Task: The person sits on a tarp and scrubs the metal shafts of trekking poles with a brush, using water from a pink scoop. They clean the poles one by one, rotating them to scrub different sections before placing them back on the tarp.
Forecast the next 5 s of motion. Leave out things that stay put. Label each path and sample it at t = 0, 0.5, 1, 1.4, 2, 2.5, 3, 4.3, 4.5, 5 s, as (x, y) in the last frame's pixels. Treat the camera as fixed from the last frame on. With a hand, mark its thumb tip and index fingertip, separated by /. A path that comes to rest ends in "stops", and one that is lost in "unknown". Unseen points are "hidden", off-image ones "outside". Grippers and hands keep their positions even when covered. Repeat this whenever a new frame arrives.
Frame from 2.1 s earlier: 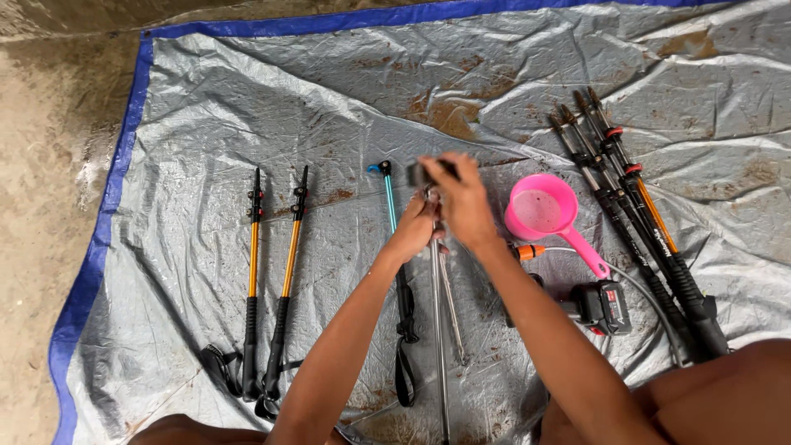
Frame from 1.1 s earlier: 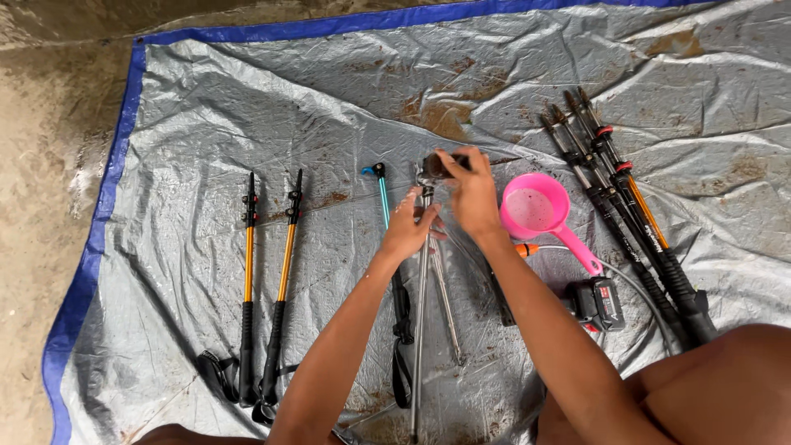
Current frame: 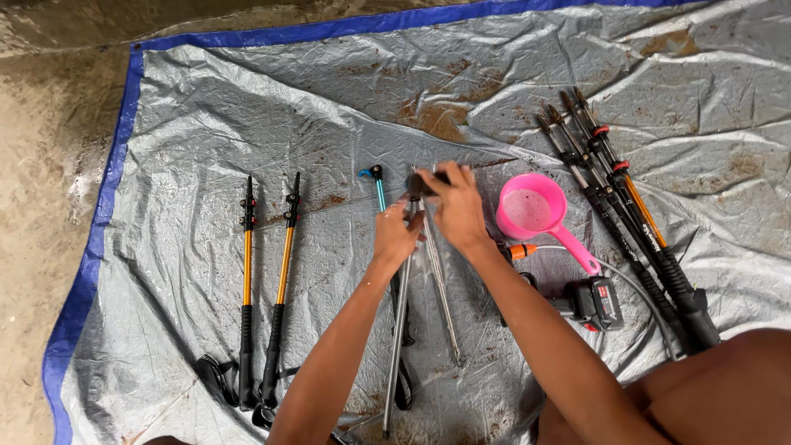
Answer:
silver pole section with blue clamp: (402, 307) (398, 300) (397, 299) (422, 289) (430, 287) (403, 282) (398, 284) (410, 291) (414, 292) (398, 292)
dark scrub brush: (429, 183) (430, 183) (439, 171) (434, 176) (437, 164) (435, 169) (435, 171) (432, 167) (424, 169) (435, 164)
left hand: (424, 212)/(411, 195) (426, 207)/(418, 198) (431, 203)/(429, 202) (416, 198)/(411, 189) (411, 191)/(411, 178) (406, 188)/(406, 175) (405, 187)/(405, 176) (408, 180)/(413, 188) (405, 182)/(412, 188) (411, 191)/(414, 187)
right hand: (433, 197)/(420, 174) (436, 195)/(425, 172) (439, 183)/(436, 159) (426, 189)/(425, 163) (429, 179)/(442, 152) (427, 187)/(433, 158) (440, 181)/(423, 166) (431, 178)/(425, 154) (424, 177)/(415, 153) (443, 176)/(424, 151)

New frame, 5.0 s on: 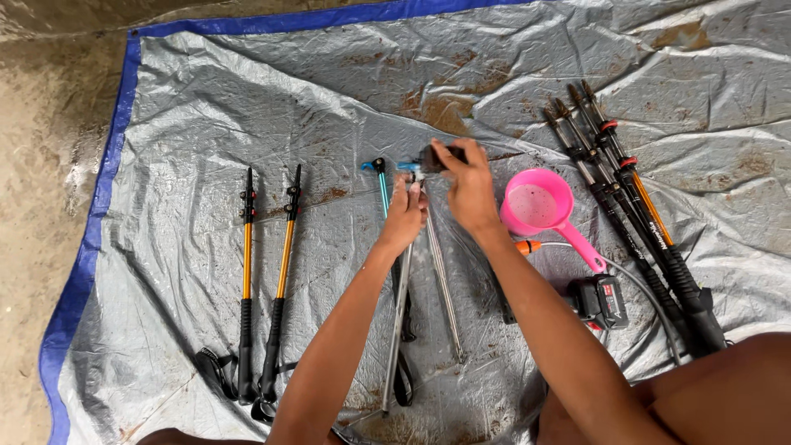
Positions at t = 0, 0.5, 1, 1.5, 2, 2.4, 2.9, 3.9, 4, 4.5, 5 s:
silver pole section with blue clamp: (402, 287) (407, 197) (344, 273) (318, 224) (303, 212) (301, 203) (293, 208) (332, 212) (330, 214) (309, 212) (310, 218)
dark scrub brush: (442, 157) (427, 166) (441, 164) (433, 178) (434, 180) (447, 176) (435, 176) (456, 171) (455, 169) (451, 178) (444, 175)
left hand: (417, 184)/(420, 180) (418, 182)/(410, 171) (433, 198)/(426, 184) (421, 200)/(412, 197) (415, 200)/(411, 195) (408, 203)/(417, 196) (411, 208)/(422, 196) (413, 191)/(416, 180) (416, 192)/(417, 182) (411, 191)/(413, 184) (412, 196)/(414, 189)
right hand: (451, 169)/(432, 143) (438, 181)/(418, 150) (452, 175)/(431, 152) (446, 187)/(421, 170) (446, 189)/(418, 168) (454, 188)/(434, 166) (437, 186)/(422, 162) (452, 180)/(449, 149) (450, 178)/(448, 146) (449, 184)/(442, 155) (443, 181)/(436, 151)

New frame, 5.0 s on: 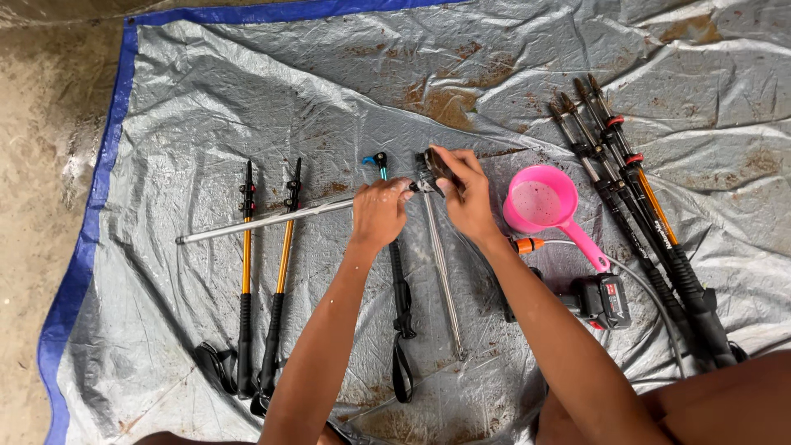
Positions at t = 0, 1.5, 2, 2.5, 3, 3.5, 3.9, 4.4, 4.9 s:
silver pole section with blue clamp: (305, 211) (310, 234) (296, 223) (301, 236) (304, 247) (299, 234) (307, 236) (315, 241) (294, 232)
dark scrub brush: (442, 169) (459, 169) (445, 173) (438, 177) (446, 174) (453, 174) (447, 174) (458, 176) (445, 172)
left hand: (410, 190)/(411, 183) (417, 195)/(412, 181) (416, 192)/(404, 185) (412, 197)/(401, 187) (413, 201)/(409, 189) (415, 201)/(408, 188) (414, 205)/(411, 189) (417, 208)/(417, 198) (409, 194)/(403, 191)
right hand: (441, 175)/(434, 144) (459, 178)/(447, 156) (439, 187)/(437, 160) (423, 188)/(429, 160) (431, 184)/(435, 156) (441, 181)/(441, 157) (429, 184)/(429, 159) (442, 182)/(445, 159) (439, 185)/(428, 166)

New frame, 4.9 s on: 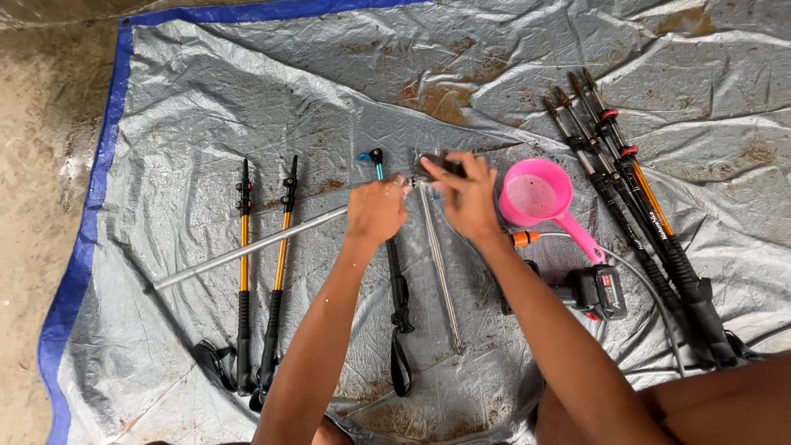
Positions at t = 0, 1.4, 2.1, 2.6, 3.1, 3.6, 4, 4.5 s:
silver pole section with blue clamp: (292, 231) (316, 212) (356, 193) (365, 200) (374, 207) (375, 206) (383, 199) (404, 191)
dark scrub brush: (440, 168) (454, 153) (484, 153) (485, 152) (433, 181) (463, 168) (450, 165) (447, 168)
left hand: (406, 192)/(400, 189) (430, 184)/(429, 178) (413, 199)/(406, 194) (406, 196)/(398, 187) (411, 202)/(401, 201) (414, 203)/(402, 199) (418, 196)/(413, 186) (405, 197)/(400, 187)
right hand: (435, 181)/(423, 163) (436, 162)/(440, 131) (463, 186)/(473, 135) (472, 158)/(485, 132) (422, 189)/(424, 160) (451, 172)/(459, 143) (443, 165)/(452, 135) (437, 174)/(441, 143)

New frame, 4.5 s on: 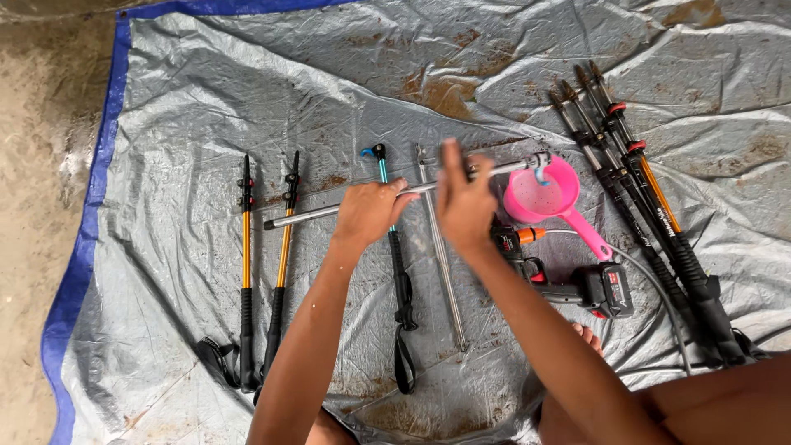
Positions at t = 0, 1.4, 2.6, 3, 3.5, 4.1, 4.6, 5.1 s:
silver pole section with blue clamp: (408, 190) (408, 195) (379, 198) (375, 197) (383, 197) (373, 206) (377, 201) (371, 208)
dark scrub brush: (452, 167) (445, 170) (455, 167) (475, 161) (439, 175) (474, 169) (491, 160) (459, 175)
right hand: (441, 173)/(446, 141) (434, 181)/(434, 147) (448, 175)/(450, 140) (462, 171)/(465, 135) (427, 191)/(423, 156) (463, 176)/(466, 148) (480, 168)/(485, 142) (454, 184)/(452, 159)

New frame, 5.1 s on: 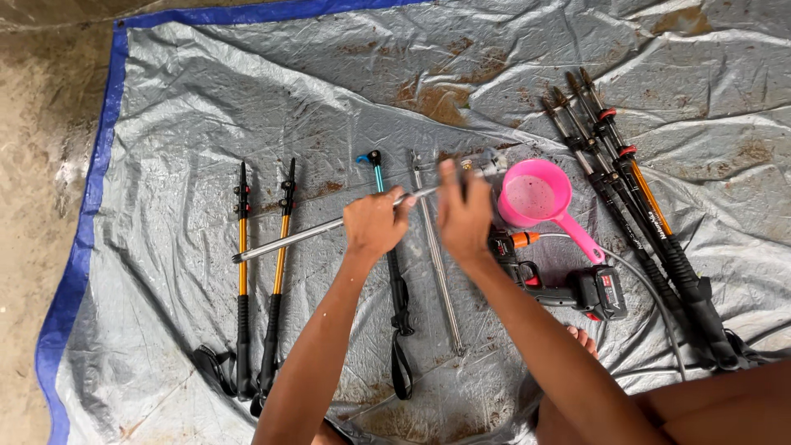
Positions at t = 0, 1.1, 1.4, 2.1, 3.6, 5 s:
silver pole section with blue clamp: (367, 211) (361, 208) (363, 209) (371, 214) (384, 196) (396, 205)
dark scrub brush: (454, 178) (493, 144) (482, 162) (437, 186) (492, 169) (458, 172)
left hand: (408, 202)/(399, 203) (391, 201)/(388, 195) (401, 203)/(394, 198) (414, 208)/(406, 204) (421, 196)/(419, 188) (427, 201)/(424, 195)
right hand: (448, 187)/(446, 162) (480, 145)/(495, 112) (465, 167)/(462, 141) (425, 195)/(421, 168) (474, 181)/(484, 147) (445, 191)/(443, 157)

